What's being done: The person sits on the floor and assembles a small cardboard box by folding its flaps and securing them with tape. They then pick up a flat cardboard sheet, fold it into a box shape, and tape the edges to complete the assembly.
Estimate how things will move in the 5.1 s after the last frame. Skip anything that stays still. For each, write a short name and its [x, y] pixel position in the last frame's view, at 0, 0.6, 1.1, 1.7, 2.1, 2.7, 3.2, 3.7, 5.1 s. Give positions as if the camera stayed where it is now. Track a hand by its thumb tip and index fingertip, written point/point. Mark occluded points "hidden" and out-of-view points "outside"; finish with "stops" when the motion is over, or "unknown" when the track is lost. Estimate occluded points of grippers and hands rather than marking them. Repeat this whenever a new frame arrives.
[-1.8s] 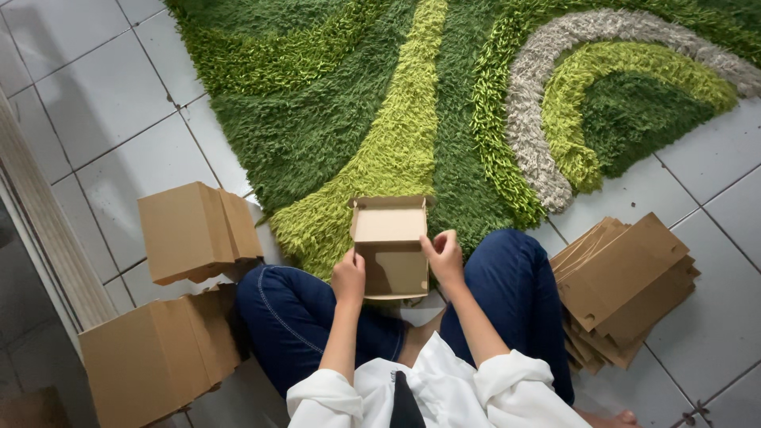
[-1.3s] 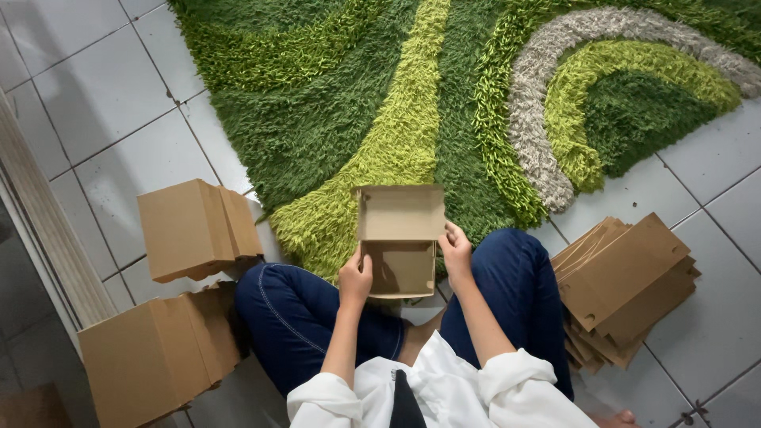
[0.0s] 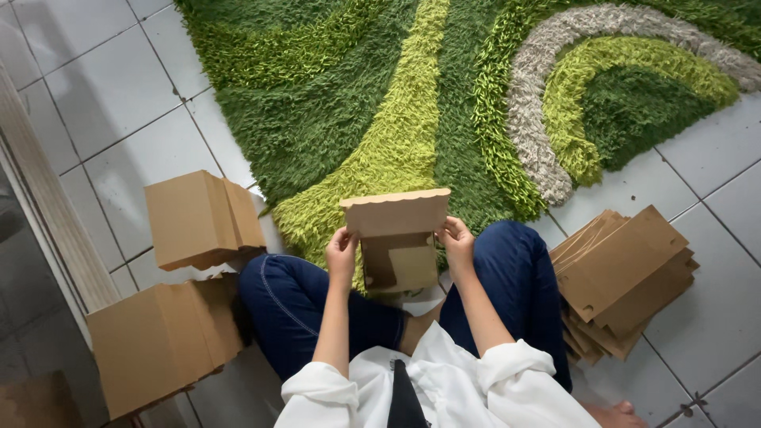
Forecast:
small brown cardboard box: [397, 240] [398, 250] [397, 260] [389, 249] [398, 241] [403, 236] [401, 234] [401, 228] [404, 225]
left hand: [359, 231]/[357, 225] [357, 233]/[354, 223] [345, 269]/[353, 262] [364, 284]/[366, 278] [399, 276]/[389, 272] [403, 289]/[398, 284] [399, 284]/[398, 285] [404, 282]/[403, 277] [407, 275]/[406, 273]
right hand: [435, 228]/[440, 217] [434, 231]/[437, 226] [435, 235]/[439, 222] [433, 262]/[428, 258] [403, 287]/[413, 260] [407, 281]/[418, 251] [412, 275]/[422, 250] [416, 270]/[418, 267] [415, 271]/[417, 266]

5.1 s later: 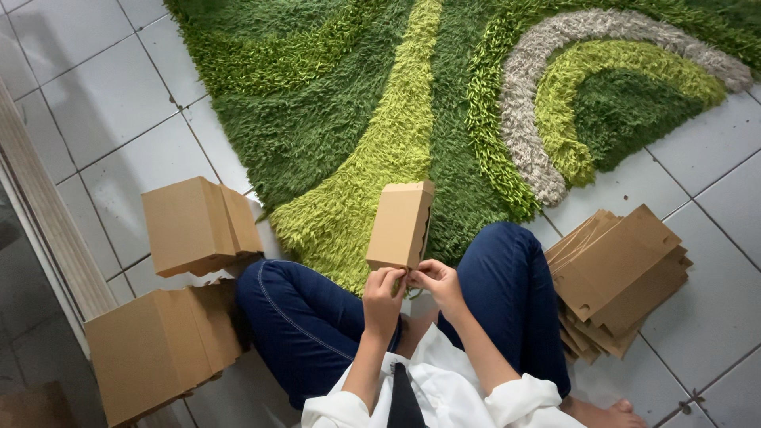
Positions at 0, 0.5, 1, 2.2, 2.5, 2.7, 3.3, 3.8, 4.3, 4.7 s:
left hand: [404, 276]/[403, 274] [404, 277]/[402, 278] [404, 277]/[405, 277] [412, 292]/[418, 274] [407, 291]/[417, 270] [420, 274]/[426, 255] [422, 272]/[423, 255] [420, 264]/[422, 252] stops
right hand: [412, 272]/[414, 267] [412, 274]/[414, 268] [410, 273]/[411, 268] [417, 266]/[415, 262] [422, 263]/[423, 263] [424, 263]/[421, 263] [429, 264]/[423, 259] [469, 239]/[468, 232] [433, 267]/[431, 258] [427, 269]/[425, 259]

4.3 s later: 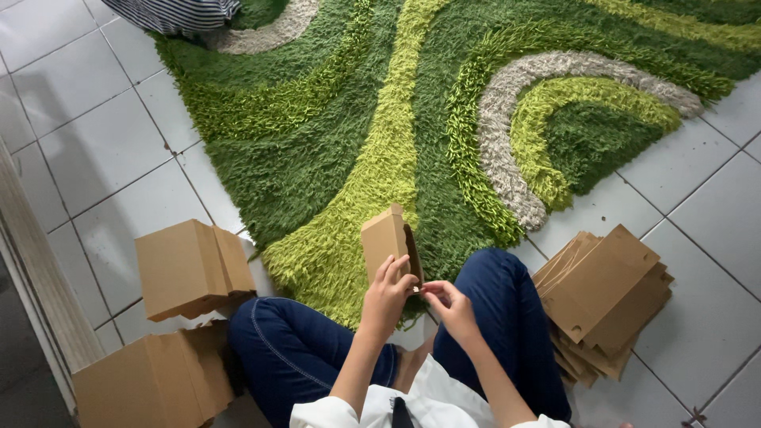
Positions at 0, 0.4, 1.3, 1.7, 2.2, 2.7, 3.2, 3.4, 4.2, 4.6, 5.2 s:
left hand: [412, 294]/[413, 282] [415, 293]/[413, 282] [417, 297]/[416, 282] [416, 298]/[419, 281] [415, 300]/[401, 289] [411, 295]/[400, 297] [408, 299]/[402, 296] [410, 297]/[405, 294] [407, 298]/[404, 295] [406, 298]/[406, 299] [404, 290]/[403, 291]

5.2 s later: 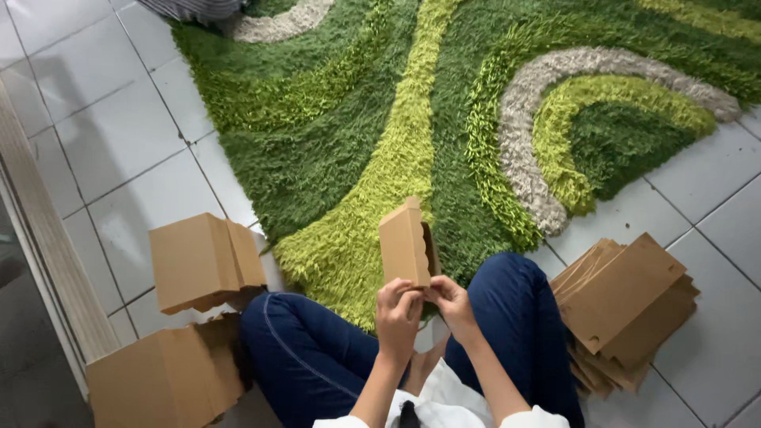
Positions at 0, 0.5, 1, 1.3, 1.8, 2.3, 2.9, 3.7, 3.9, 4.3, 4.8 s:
small brown cardboard box: [408, 247] [408, 247] [408, 252] [410, 255] [409, 255] [409, 253] [406, 248] [396, 257] [394, 251] [381, 250] [368, 249]
left hand: [420, 295]/[419, 296] [422, 297]/[422, 298] [421, 300]/[423, 294] [426, 311]/[430, 297] [430, 316]/[435, 290] [431, 314]/[436, 290] [412, 308]/[413, 286] [388, 307]/[369, 289] [383, 292]/[361, 275] [395, 287]/[391, 289] [391, 272]/[390, 268]
right hand: [426, 291]/[426, 287] [428, 290]/[427, 286] [427, 294]/[428, 288] [434, 293]/[434, 296] [442, 289]/[443, 289] [442, 285]/[435, 291] [420, 297]/[429, 287] [452, 264]/[449, 248] [445, 253]/[440, 233] [416, 273]/[419, 264] [398, 278]/[395, 269]

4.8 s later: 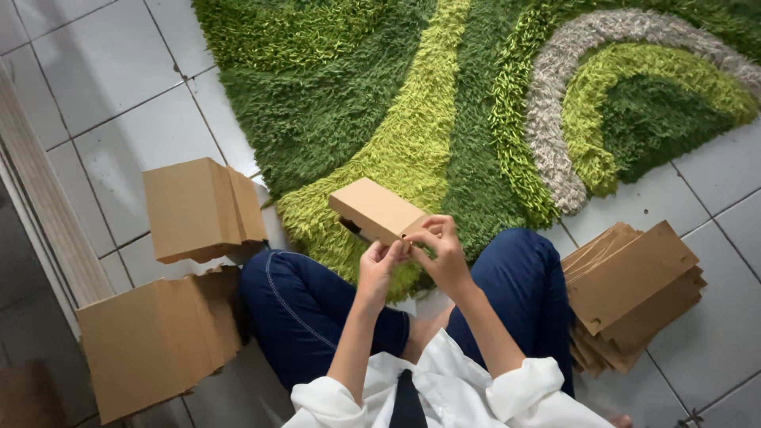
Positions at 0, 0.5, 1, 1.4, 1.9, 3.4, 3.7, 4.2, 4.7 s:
small brown cardboard box: [380, 215] [382, 215] [387, 218] [384, 219] [386, 225] [401, 233] [400, 236] stops
left hand: [402, 241]/[401, 237] [402, 242]/[396, 243] [413, 243]/[407, 244] [412, 245]/[409, 242] [412, 254]/[409, 250] [413, 270]/[412, 274] [405, 277]/[402, 277] [394, 287]/[389, 288] [401, 288]/[397, 287]
right hand: [410, 249]/[408, 239] [413, 234]/[416, 232] [421, 239]/[422, 236] [421, 244]/[423, 241] [421, 250]/[421, 248] [425, 281]/[419, 270] [423, 283]/[419, 266] [400, 294]/[391, 267] [402, 291]/[395, 263]

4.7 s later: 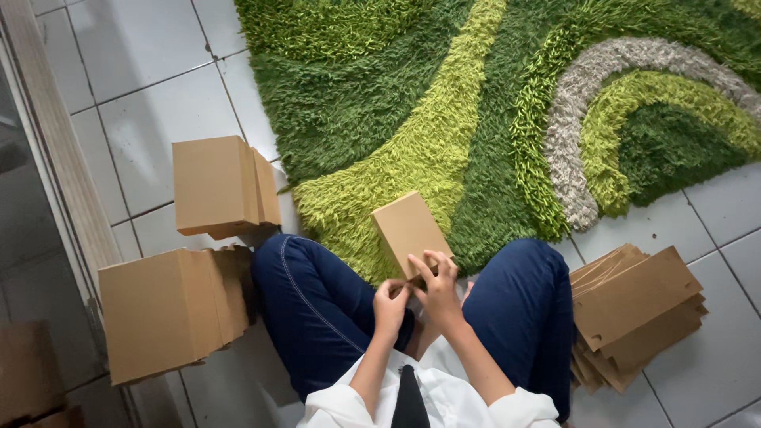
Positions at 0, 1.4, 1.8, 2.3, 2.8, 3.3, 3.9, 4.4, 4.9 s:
small brown cardboard box: [411, 235] [414, 225] [415, 222] [414, 221] [425, 222] [424, 219] stops
left hand: [411, 284]/[407, 283] [407, 270]/[404, 270] [394, 252]/[386, 242] [403, 249]/[389, 238] [391, 236]/[379, 225] [395, 232]/[387, 209] [393, 249]/[387, 212] [382, 250]/[387, 225] [372, 248]/[368, 213]
right hand: [413, 288]/[410, 259] [417, 277]/[413, 245] [404, 268]/[414, 246] [407, 268]/[414, 245] [454, 253]/[450, 232] [453, 239]/[462, 217] [460, 248]/[462, 219] stops

